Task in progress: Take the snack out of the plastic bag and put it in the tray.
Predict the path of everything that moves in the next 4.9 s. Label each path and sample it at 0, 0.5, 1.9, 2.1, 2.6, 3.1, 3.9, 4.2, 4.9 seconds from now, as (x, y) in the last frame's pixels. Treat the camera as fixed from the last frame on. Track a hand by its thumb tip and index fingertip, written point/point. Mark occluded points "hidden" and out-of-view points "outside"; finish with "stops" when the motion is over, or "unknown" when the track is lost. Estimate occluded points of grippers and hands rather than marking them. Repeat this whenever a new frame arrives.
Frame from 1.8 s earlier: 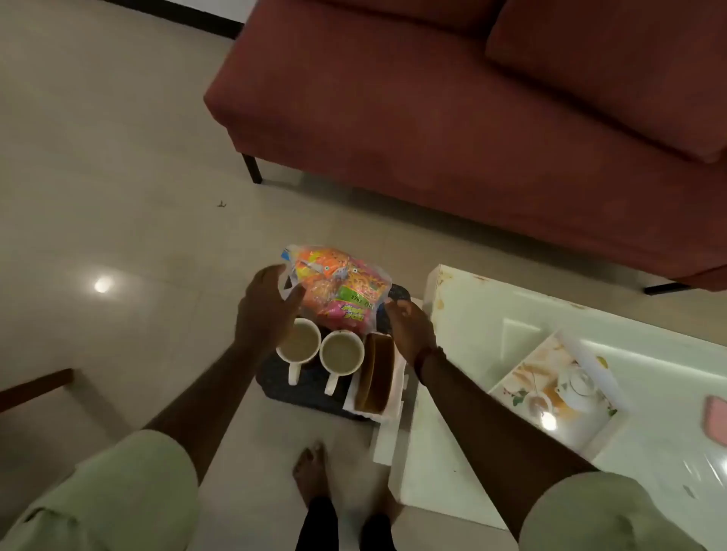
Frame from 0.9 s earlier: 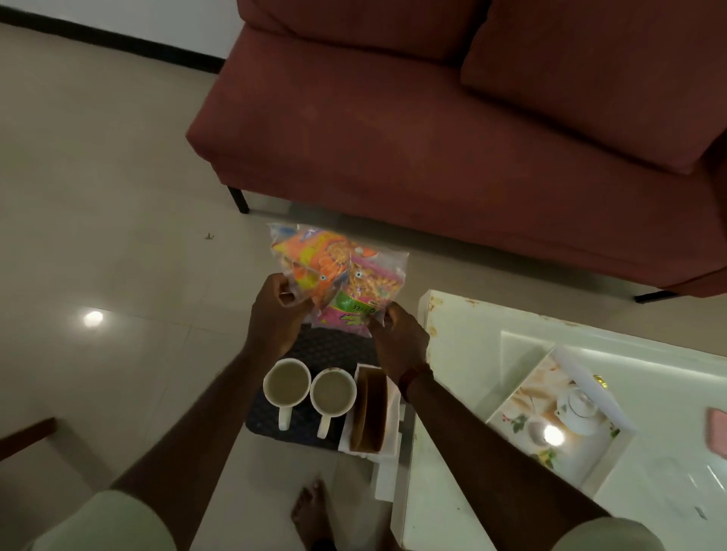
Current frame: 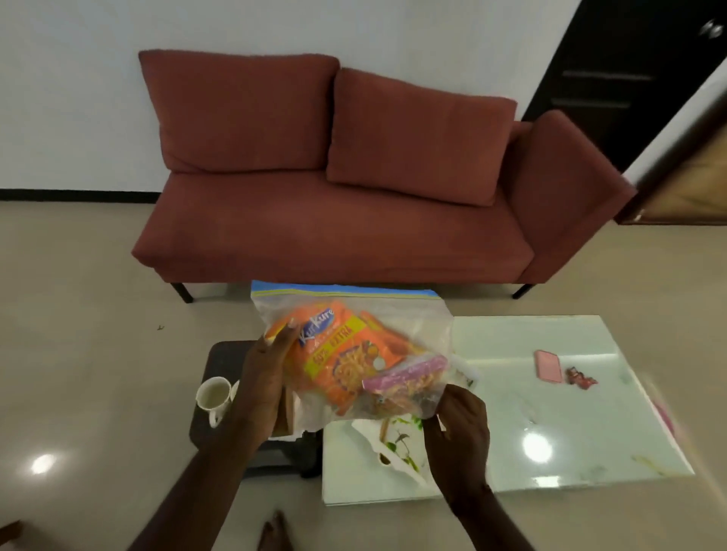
clear zip bag with blue seal: (354, 350) (581, 464) (711, 417) (707, 423) (697, 430) (665, 407) (606, 438) (518, 430) (466, 408)
pink Tedhe Medhe snack packet: (403, 383) (626, 521) hidden hidden (709, 488) (668, 491) (600, 495) (514, 485) (452, 424)
left hand: (297, 325)/(311, 315) (548, 423)/(533, 397) (692, 398)/(684, 389) (678, 402)/(687, 404) (652, 406)/(669, 408) (608, 403)/(625, 414) (573, 428)/(589, 446) (491, 439)/(495, 450) (446, 428)/(448, 426)
right hand: (425, 401)/(425, 401) (615, 531)/(622, 515) (675, 392)/(675, 394) (697, 390)/(676, 394) (666, 411)/(665, 404) (694, 366)/(681, 360) (513, 437)/(516, 426) (474, 447)/(495, 433) (551, 363)/(532, 345)

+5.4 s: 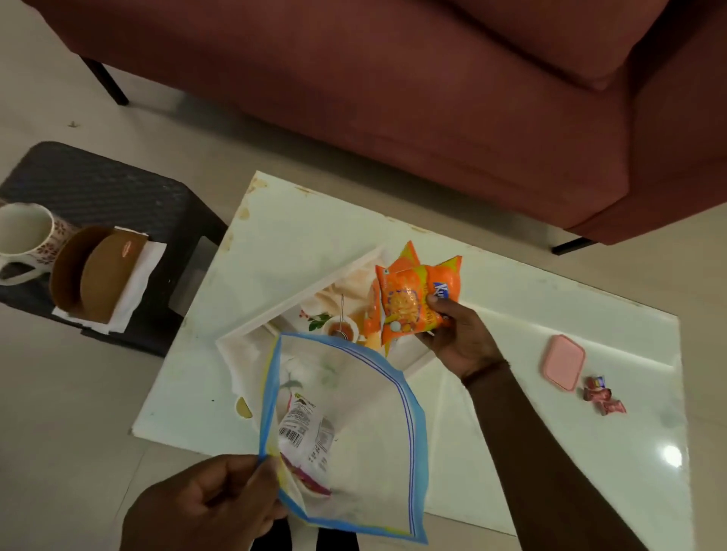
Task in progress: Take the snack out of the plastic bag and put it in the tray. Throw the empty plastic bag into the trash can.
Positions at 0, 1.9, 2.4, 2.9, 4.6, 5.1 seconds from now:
clear zip bag with blue seal: (343, 432) (371, 500) (327, 491) (314, 486) outside outside
orange Kurkure snack packet: (418, 298) (405, 342) stops
pink Tedhe Medhe snack packet: (304, 443) hidden (505, 450) (356, 314) hidden hidden
left hand: (289, 468)/(284, 484) (338, 508)/(338, 518) (277, 477)/(281, 504) (254, 460)/(261, 470) outside outside

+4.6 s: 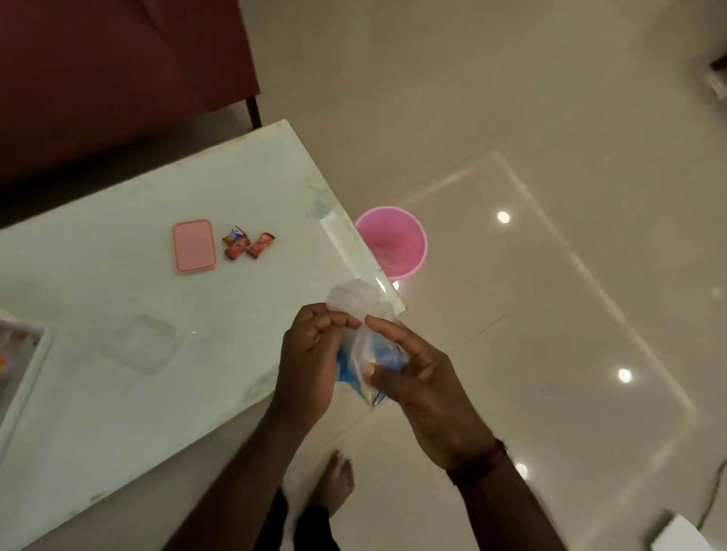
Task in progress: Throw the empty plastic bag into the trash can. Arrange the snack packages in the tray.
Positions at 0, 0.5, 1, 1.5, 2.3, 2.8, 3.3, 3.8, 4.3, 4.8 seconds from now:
clear zip bag with blue seal: (366, 341) (414, 249) (424, 222) (399, 234) hidden hidden hidden hidden hidden hidden
left hand: (344, 329)/(352, 321) (415, 237)/(409, 242) (418, 206)/(419, 211) (408, 256)/(404, 244) (307, 275)/(298, 260) outside outside outside outside outside

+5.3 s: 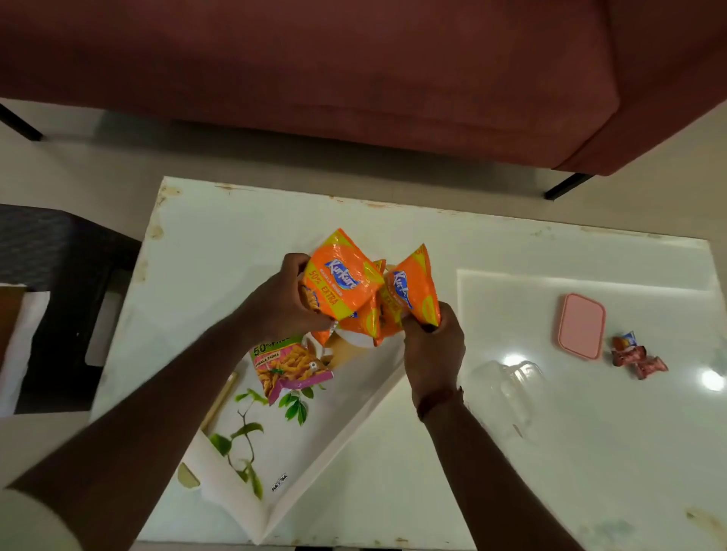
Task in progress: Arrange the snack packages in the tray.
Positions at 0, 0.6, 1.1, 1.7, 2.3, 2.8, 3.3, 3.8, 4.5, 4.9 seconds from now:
orange Kurkure snack packet: (337, 276) (331, 249) (315, 258) (339, 278) (333, 281) stops
orange Kurkure snack packet: (407, 291) (420, 313) (403, 320) (406, 308) (414, 300) stops
pink Tedhe Medhe snack packet: (289, 361) (289, 361) (289, 361) (289, 361) (289, 361) (264, 370) (309, 371) (377, 330) stops
left hand: (339, 326)/(319, 264) (351, 287)/(308, 250) (336, 297)/(305, 259) (334, 317)/(303, 261) (276, 295)/(272, 260) (264, 384)/(252, 326) (302, 419)/(301, 379) (339, 338)/(349, 322) (346, 339)/(345, 320) (305, 445)/(302, 391)
right hand: (407, 311)/(412, 311) (425, 327)/(430, 316) (416, 323)/(419, 319) (395, 346)/(420, 311) (342, 370)/(349, 349) (269, 384)/(283, 380) (316, 397)/(324, 384) (365, 359)/(370, 363) (369, 359)/(387, 352) (351, 413)/(370, 374)

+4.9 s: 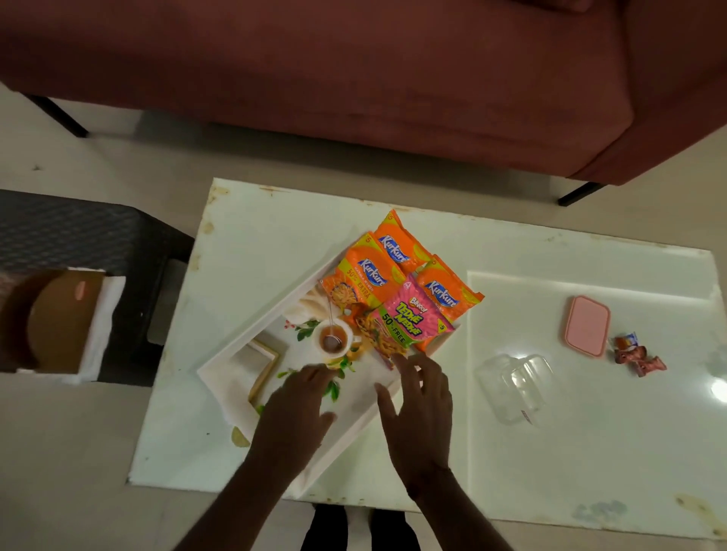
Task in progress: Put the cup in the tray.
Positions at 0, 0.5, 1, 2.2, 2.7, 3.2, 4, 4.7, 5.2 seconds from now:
white mug with red flowers: hidden outside outside outside outside (53, 268) (316, 332) (330, 328) (328, 326)
white mug with red flowers: hidden outside outside outside outside (123, 302) (341, 372) (348, 366) (350, 368)
left hand: (339, 414)/(337, 370) (261, 442)/(242, 406) outside outside outside (33, 324)/(43, 221) (300, 366)/(320, 297) (322, 353)/(338, 292) (315, 360)/(335, 285)
right hand: (380, 390)/(397, 357) (312, 412)/(332, 357) outside/(2, 311) outside outside (28, 346)/(107, 254) (303, 393)/(349, 347) (313, 383)/(358, 344) (309, 386)/(357, 340)

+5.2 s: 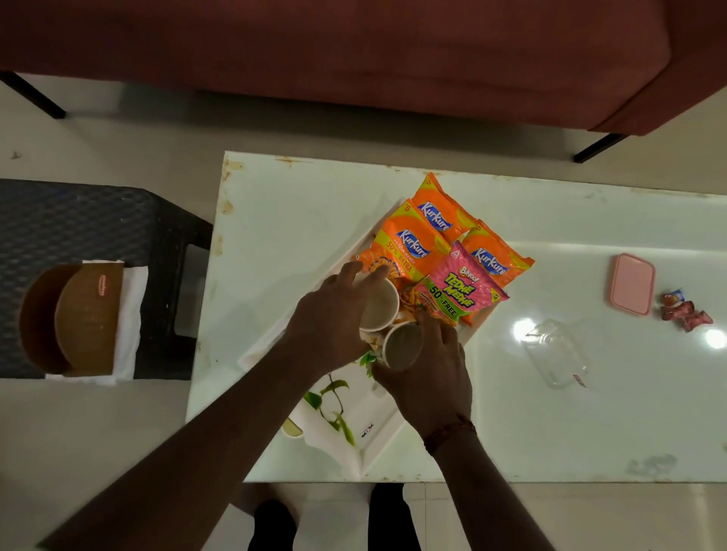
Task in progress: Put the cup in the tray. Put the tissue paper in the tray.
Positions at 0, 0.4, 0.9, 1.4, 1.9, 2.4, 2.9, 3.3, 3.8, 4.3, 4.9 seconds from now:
white mug with red flowers: (401, 347) (417, 350) stops
brown wooden napkin holder: (72, 319) (72, 319) (72, 319) (71, 318) (67, 323) (107, 325) (272, 359) (321, 380) (332, 391) (307, 386) (288, 387)
left hand: (369, 341)/(386, 260) (269, 359)/(242, 291) (50, 380)/outside (87, 349)/(36, 327) (50, 351)/(44, 339) (86, 355)/(74, 312) (243, 369)/(254, 319) (289, 376)/(315, 335) (296, 377)/(326, 349) (245, 355)/(262, 315) (126, 404)/(84, 348)
right hand: (367, 369)/(412, 316) (292, 369)/(346, 298) (69, 376)/(85, 303) (43, 342)/(22, 295) (58, 323)/(28, 286) (125, 339)/(103, 294) (274, 398)/(294, 355) (312, 418)/(341, 386) (325, 417)/(350, 389) (280, 406)/(325, 368) (115, 353)/(108, 315)

